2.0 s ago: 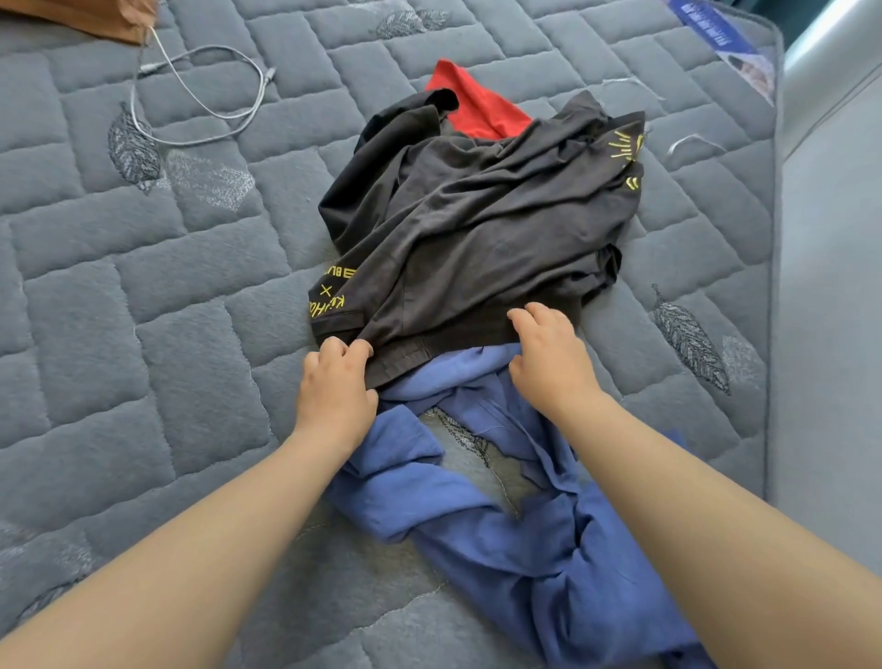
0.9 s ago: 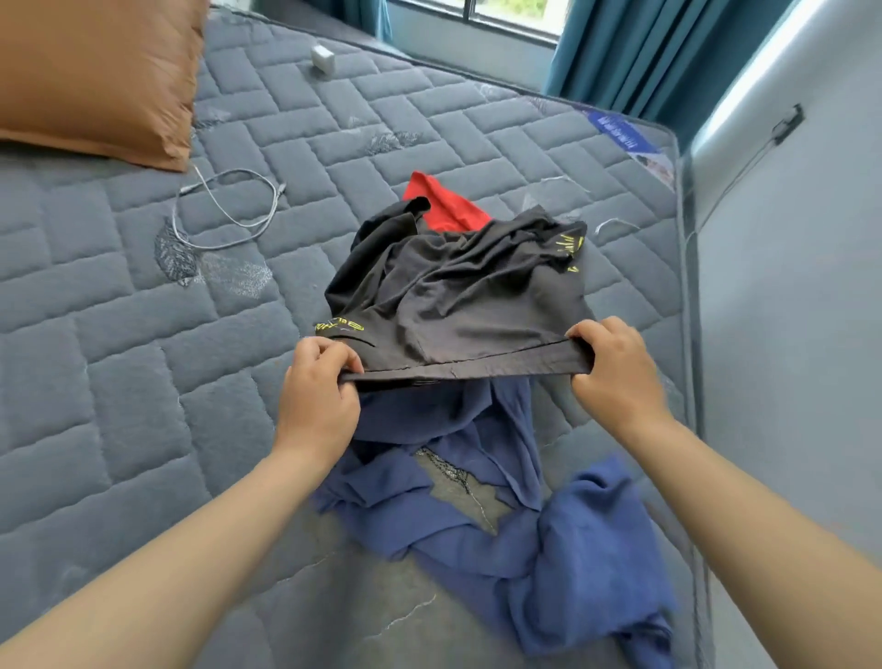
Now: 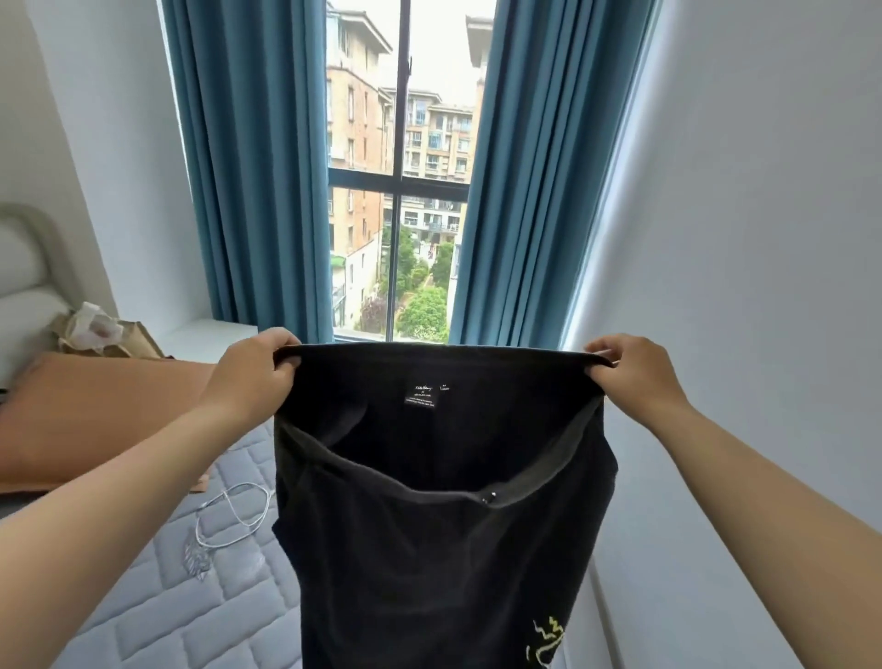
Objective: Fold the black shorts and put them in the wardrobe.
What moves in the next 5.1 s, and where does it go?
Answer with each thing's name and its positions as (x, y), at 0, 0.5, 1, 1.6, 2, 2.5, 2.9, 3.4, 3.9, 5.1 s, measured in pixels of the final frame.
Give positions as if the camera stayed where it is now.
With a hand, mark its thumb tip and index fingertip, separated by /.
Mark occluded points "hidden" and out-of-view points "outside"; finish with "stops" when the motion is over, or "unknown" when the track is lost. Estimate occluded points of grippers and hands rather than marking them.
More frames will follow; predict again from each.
black shorts with yellow print: (441, 531) (448, 506) (450, 529) (443, 569) (435, 537) (440, 586) (450, 585) (466, 580) (466, 584) (461, 588)
left hand: (293, 351)/(305, 355) (302, 338)/(314, 344) (264, 379)/(295, 401) (315, 489)/(321, 408) (297, 418)/(272, 431) (293, 407)/(287, 414) (336, 427)/(341, 419) (431, 412)/(434, 386) (448, 396)/(469, 397) (399, 385)/(419, 381)
right hand: (593, 364)/(583, 348) (669, 392)/(651, 381) (628, 420)/(582, 405) (581, 492)/(602, 463) (605, 460)/(642, 479) (607, 443)/(615, 450) (588, 435)/(602, 450) (517, 410)/(533, 432) (524, 423)/(510, 385) (530, 448)/(549, 445)

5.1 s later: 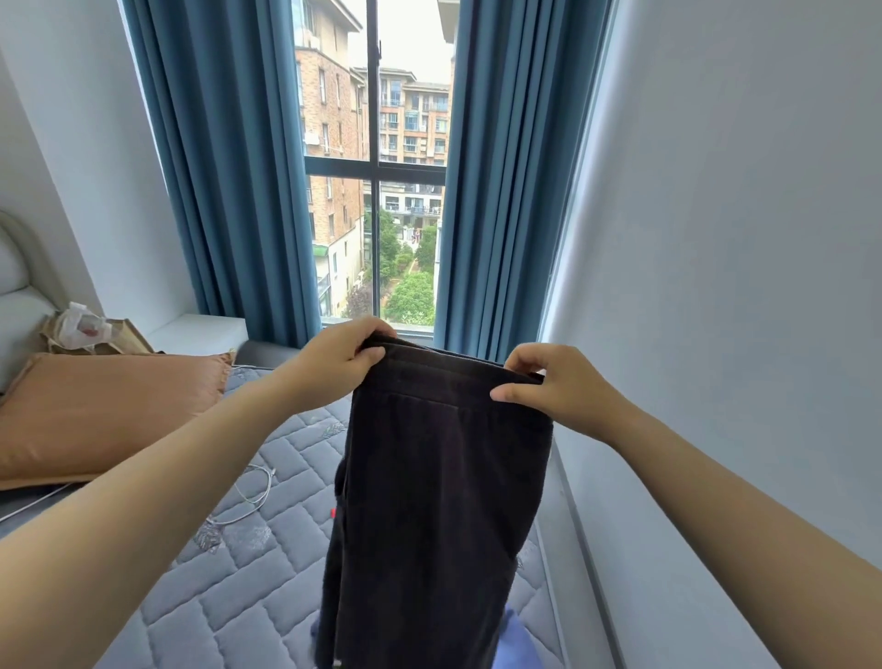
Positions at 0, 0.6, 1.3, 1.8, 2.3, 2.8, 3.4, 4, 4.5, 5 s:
black shorts with yellow print: (438, 503) (475, 483) (426, 475) (410, 448) (391, 422) (393, 423) (398, 434) (435, 490) (478, 603) outside
left hand: (380, 348)/(397, 345) (445, 372)/(439, 367) (417, 360)/(406, 364) (434, 323)/(429, 319) (406, 288)/(402, 282) (407, 291)/(403, 288) (380, 289)/(374, 292) (379, 347)/(375, 348) (393, 507)/(396, 504) (368, 656)/(363, 654)
right hand: (490, 392)/(506, 389) (471, 356)/(481, 329) (422, 383)/(444, 380) (485, 452)/(486, 441) (470, 497)/(465, 518) (486, 464)/(467, 512) (512, 471)/(495, 474) (581, 482)/(586, 486) (638, 564)/(641, 568) outside

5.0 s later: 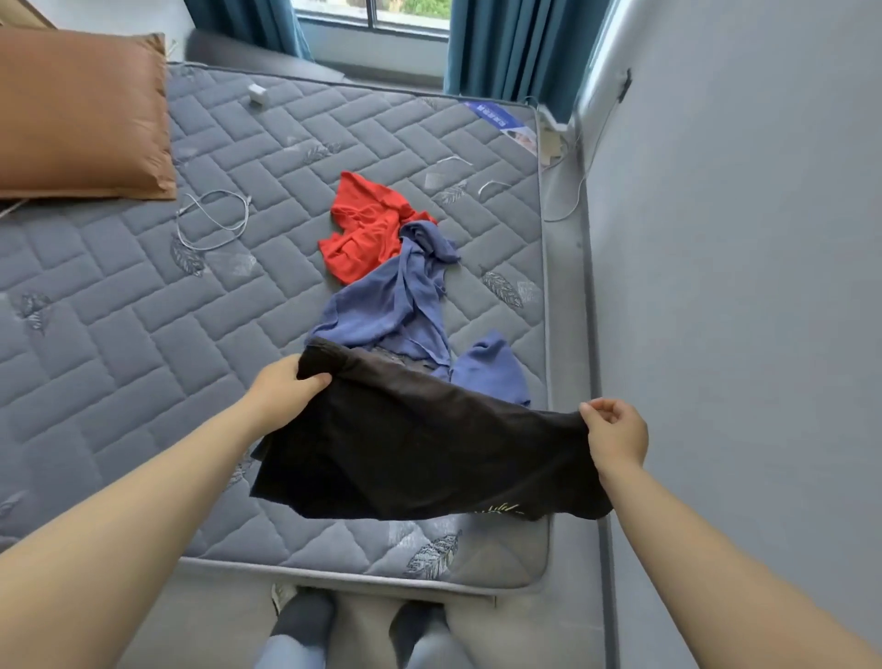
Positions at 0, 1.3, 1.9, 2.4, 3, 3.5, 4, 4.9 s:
black shorts with yellow print: (427, 448) (249, 450) (252, 450) (290, 426) (325, 435) (335, 436) (343, 440) (267, 395)
left hand: (327, 374)/(325, 371) (144, 451)/(135, 461) (150, 460)/(135, 457) (264, 434)/(246, 433) (266, 457)/(266, 450) (273, 450)/(258, 446) (305, 450)/(303, 455) (206, 387)/(194, 367)
right hand: (584, 404)/(586, 408) (258, 412)/(257, 402) (268, 451)/(276, 435) (362, 451)/(355, 444) (350, 442)/(365, 439) (375, 444)/(382, 453) (371, 458)/(384, 467) (315, 370)/(329, 342)

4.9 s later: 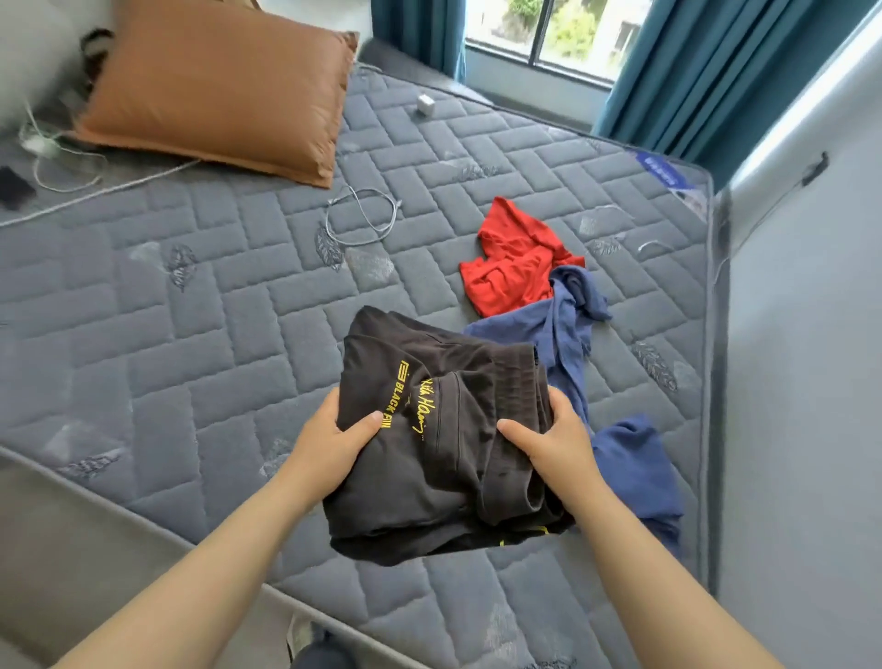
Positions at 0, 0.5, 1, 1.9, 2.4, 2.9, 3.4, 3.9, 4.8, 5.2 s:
black shorts with yellow print: (441, 439) outside hidden hidden hidden hidden hidden hidden hidden hidden
right hand: (501, 422)/(520, 391) outside unknown

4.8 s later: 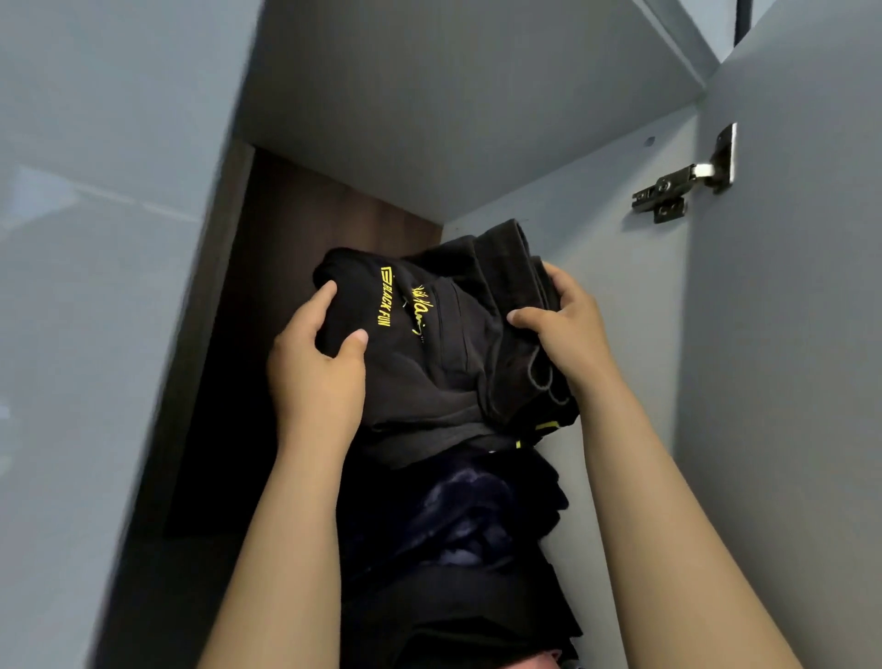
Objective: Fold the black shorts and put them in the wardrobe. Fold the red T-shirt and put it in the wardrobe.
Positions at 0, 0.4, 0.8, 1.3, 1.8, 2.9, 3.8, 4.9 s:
black shorts with yellow print: (444, 345) (421, 394) (417, 390) (405, 396) (387, 395) (387, 395) hidden hidden
left hand: (359, 326)/(330, 273) (380, 375)/(333, 348) (373, 373)/(359, 350) (411, 401)/(373, 371) (494, 417)/(469, 367) unknown
right hand: (511, 320)/(522, 267) (476, 385)/(486, 350) (471, 383)/(467, 383) (472, 397)/(475, 389) (564, 409)/(567, 389) unknown

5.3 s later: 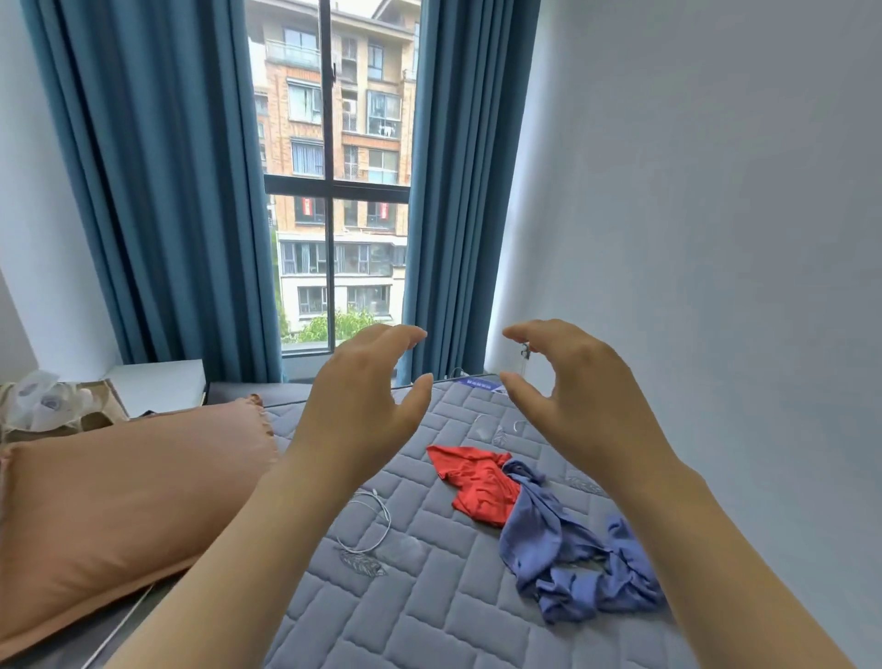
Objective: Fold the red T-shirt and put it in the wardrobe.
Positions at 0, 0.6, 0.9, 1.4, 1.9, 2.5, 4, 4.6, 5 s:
blue garment: (568, 552) (568, 552) (568, 552) (568, 552) (568, 552) (568, 552) (556, 558) (565, 571) (566, 569)
left hand: (430, 373)/(425, 330) (530, 416)/(523, 383) (583, 425)/(573, 396) (690, 456)/(674, 434) (695, 491)/(679, 472) (676, 488)/(658, 472) (506, 547)/(499, 542) (513, 535)/(501, 510) (498, 517)/(496, 516)
right hand: (504, 372)/(505, 329) (595, 416)/(588, 382) (637, 428)/(627, 398) (731, 450)/(711, 428) (744, 480)/(722, 463) (707, 463)/(690, 454) (528, 525)/(516, 514) (551, 536)/(550, 535) (554, 537)/(555, 535)

